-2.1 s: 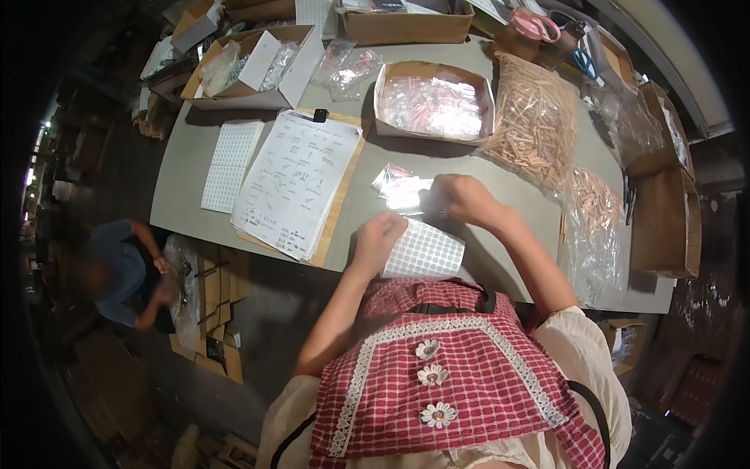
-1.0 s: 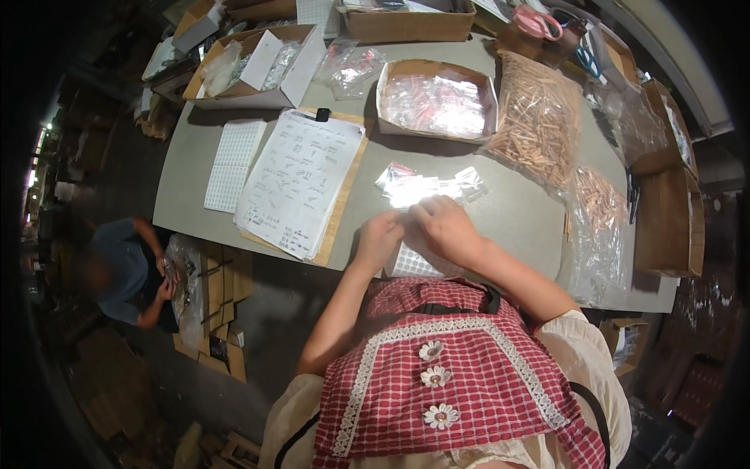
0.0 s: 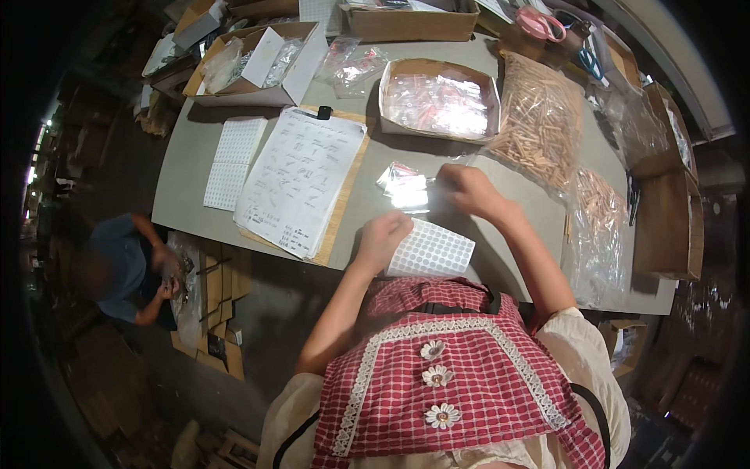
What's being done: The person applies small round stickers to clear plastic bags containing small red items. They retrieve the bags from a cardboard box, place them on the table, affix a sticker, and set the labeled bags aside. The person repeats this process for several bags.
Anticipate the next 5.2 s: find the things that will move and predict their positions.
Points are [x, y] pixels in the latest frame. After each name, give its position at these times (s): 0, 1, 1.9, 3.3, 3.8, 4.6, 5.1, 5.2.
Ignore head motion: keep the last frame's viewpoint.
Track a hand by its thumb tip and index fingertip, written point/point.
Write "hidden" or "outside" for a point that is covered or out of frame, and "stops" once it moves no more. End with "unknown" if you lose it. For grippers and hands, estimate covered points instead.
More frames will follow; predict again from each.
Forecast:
sheet of round stickers: [429, 249] [416, 247] [398, 254] [398, 254] [405, 259] [412, 261] [406, 264] [406, 262]
small clear zip bag: [441, 193] [483, 198] stops
left hand: [410, 224]/[408, 230] [393, 216]/[412, 214] [388, 233]/[388, 228] [390, 232]/[389, 227] [401, 243]/[401, 227] [398, 244]/[400, 232] [397, 236]/[393, 235] [394, 236]/[390, 235]
right hand: [442, 192]/[442, 183] [443, 231]/[444, 230] [431, 245]/[423, 236] [446, 194]/[445, 181] [418, 239]/[411, 226] [420, 248]/[423, 239] [419, 244]/[419, 234] [420, 243]/[418, 235]

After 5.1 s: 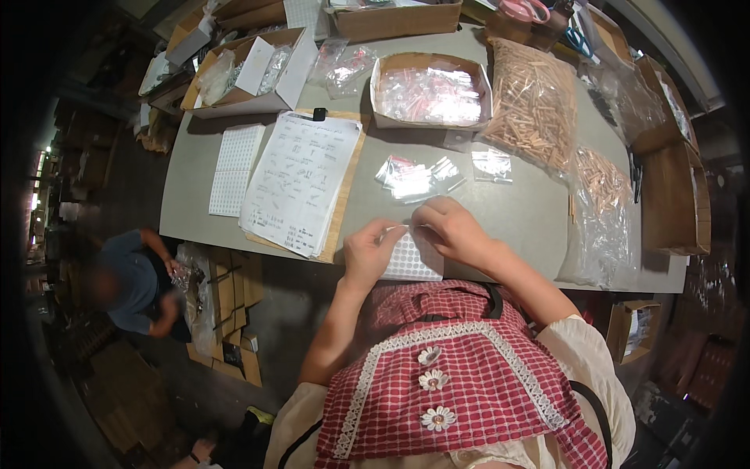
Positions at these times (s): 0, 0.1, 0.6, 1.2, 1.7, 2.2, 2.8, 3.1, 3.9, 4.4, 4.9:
sheet of round stickers: [410, 254] [410, 253] [415, 253] [416, 253] [417, 253] [416, 255] [413, 257] [412, 257] [413, 249] [411, 239] [417, 242]
bunch of small clear zip bags: hidden hidden hidden [486, 163] [486, 163] [486, 163] [476, 165] [487, 178] [474, 151] [424, 90] hidden
left hand: [399, 228]/[395, 227] [397, 228]/[393, 228] [396, 226]/[399, 227] [396, 226]/[401, 227] [397, 225]/[399, 228] [398, 226]/[400, 229] [394, 226]/[393, 233] [390, 225]/[392, 230] [384, 226]/[383, 227] [378, 222]/[380, 221] [396, 215]/[396, 218]
right hand: [421, 234]/[421, 224] [422, 233]/[420, 225] [428, 218]/[422, 205] [442, 174]/[445, 166] [423, 156]/[425, 152] [417, 153]/[430, 143] [459, 176]/[453, 152] [487, 196]/[495, 168] [463, 158]/[464, 153] [406, 113]/[406, 92] [412, 212]/[413, 202]

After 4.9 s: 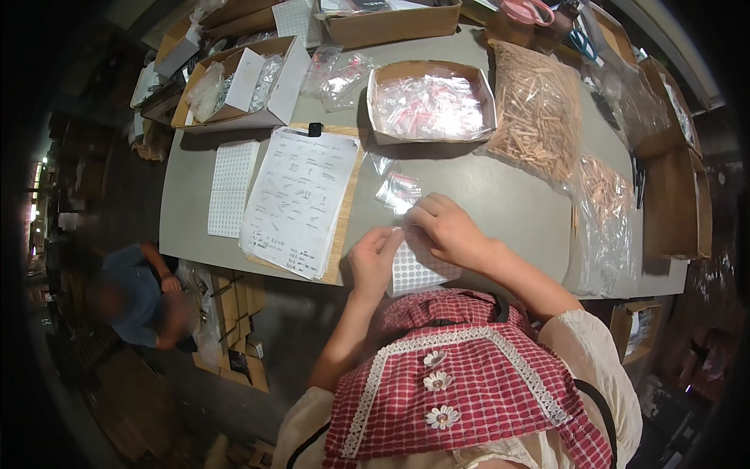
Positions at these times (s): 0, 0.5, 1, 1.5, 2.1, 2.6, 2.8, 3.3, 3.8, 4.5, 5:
sheet of round stickers: [420, 263] [425, 267] [427, 265] [428, 267] [422, 278] [423, 267] [424, 266] [422, 267] [420, 269] [414, 264] [397, 274]
small clear zip bag: hidden [391, 208] [389, 212] [416, 209] [419, 231] [419, 231] [419, 231] [419, 231] [437, 236] [406, 137] hidden
left hand: [398, 234]/[398, 237] [398, 237]/[399, 245] [397, 237]/[399, 237] [398, 239]/[399, 242] [391, 238]/[399, 241] [397, 233]/[401, 241] [395, 233]/[400, 242] [394, 232]/[398, 241] [391, 236]/[394, 238] [380, 236]/[383, 235] [380, 251]/[386, 237]
right hand: [414, 233]/[415, 224] [419, 207]/[420, 198] [431, 203]/[431, 194] [438, 196]/[447, 186] [409, 247]/[403, 234] [412, 187]/[415, 182] [434, 188]/[444, 183] [425, 192]/[432, 182] [448, 228]/[445, 198] [421, 125]/[419, 103] [412, 252]/[414, 247]

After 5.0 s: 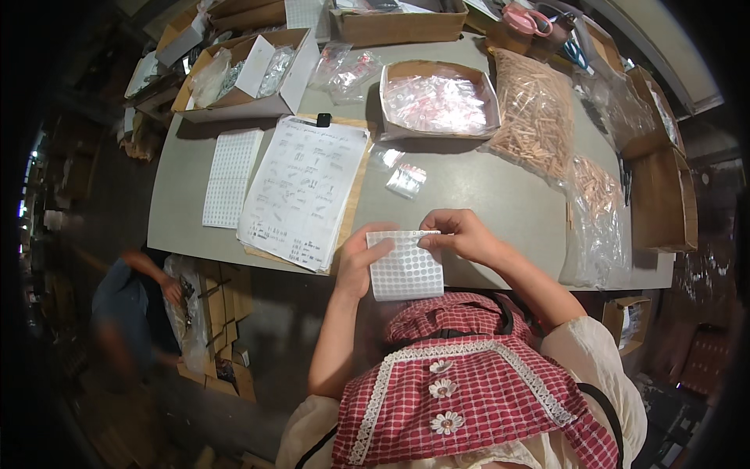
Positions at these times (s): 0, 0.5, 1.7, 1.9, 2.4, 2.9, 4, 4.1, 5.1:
sheet of round stickers: [405, 265] [401, 265] [418, 268] [420, 268] [422, 270] [424, 268] [428, 268] [427, 268] [424, 256]
small clear zip bag: [407, 181] [407, 181] [417, 188] [416, 187] [426, 191] [426, 190] [445, 200] [449, 198] hidden
left hand: [389, 242]/[393, 228] [391, 236]/[389, 231] [419, 236]/[417, 233] [418, 236]/[416, 232] [426, 236]/[423, 233] [424, 237]/[422, 232] [430, 246]/[424, 241] [429, 245]/[423, 241] [418, 225]/[418, 215]
right hand: [422, 242]/[422, 238] [417, 231]/[415, 224] [434, 207]/[435, 204] [429, 195]/[431, 193] [446, 201]/[450, 193] [431, 188]/[440, 178] [454, 202]/[455, 193] [455, 200]/[457, 192] [445, 235]/[450, 225]

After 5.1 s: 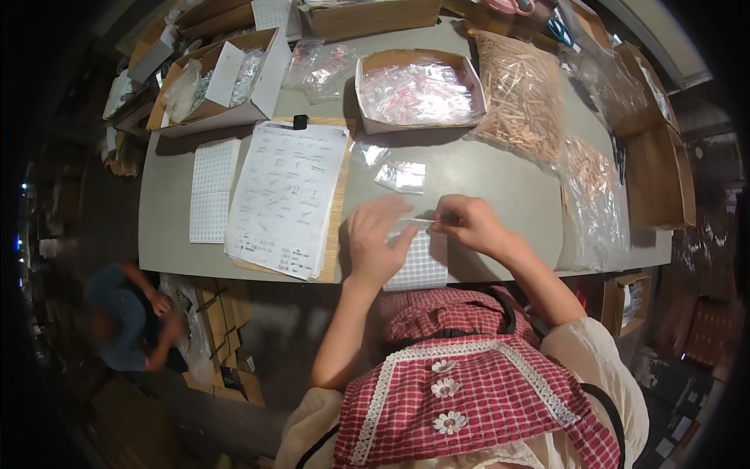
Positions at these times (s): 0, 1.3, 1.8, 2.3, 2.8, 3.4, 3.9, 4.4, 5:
sheet of round stickers: [416, 254] [413, 256] [427, 259] [427, 259] [429, 256] [409, 254] [410, 254] [406, 257] [400, 251]
small clear zip bag: [407, 177] [397, 177] [405, 177] [420, 182] [452, 173] hidden hidden hidden hidden
left hand: [407, 224]/[405, 213] [407, 220]/[404, 219] [426, 224]/[423, 220] [424, 223]/[423, 222] [422, 222]/[420, 221] [399, 224]/[396, 213] [397, 231]/[403, 224] [397, 233]/[398, 224] [387, 223]/[388, 228]
right hand: [435, 231]/[440, 220] [415, 182]/[420, 175] [425, 179]/[423, 170] [432, 175]/[435, 170] [460, 169]/[460, 163] [408, 218]/[403, 210] [418, 223]/[415, 211] [406, 222]/[404, 213] [406, 192]/[399, 180]

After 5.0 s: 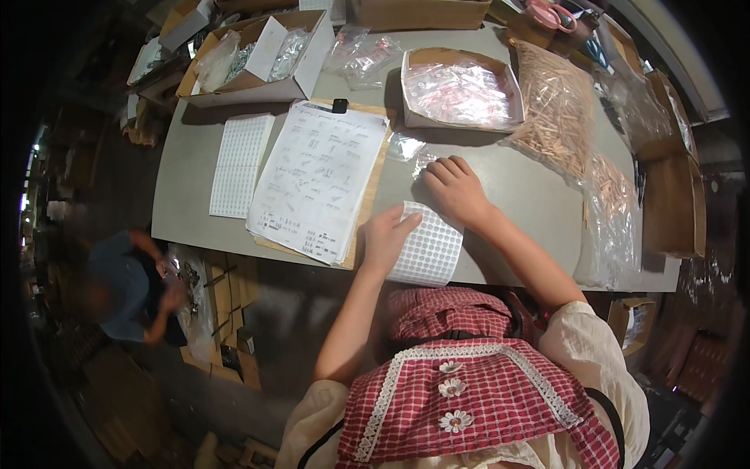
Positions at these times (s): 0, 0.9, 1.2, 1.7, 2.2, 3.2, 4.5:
sheet of round stickers: [425, 246] [423, 252] [429, 250] [463, 249] [462, 249] [416, 237] [423, 244]
small clear zip bag: [427, 165] [463, 163] [463, 163] [469, 168] [475, 170] hidden hidden
left hand: [415, 217]/[415, 222] [417, 223]/[418, 226] [421, 225]/[420, 228] [464, 211]/[460, 206] [463, 211]/[459, 207] [392, 209]/[391, 201] [406, 212]/[403, 206]
right hand: [437, 189]/[432, 176] [433, 221]/[427, 209] [446, 191]/[447, 184] [478, 171]/[476, 165] [489, 189]/[483, 182] [430, 163]/[413, 145] [430, 169]/[432, 167]

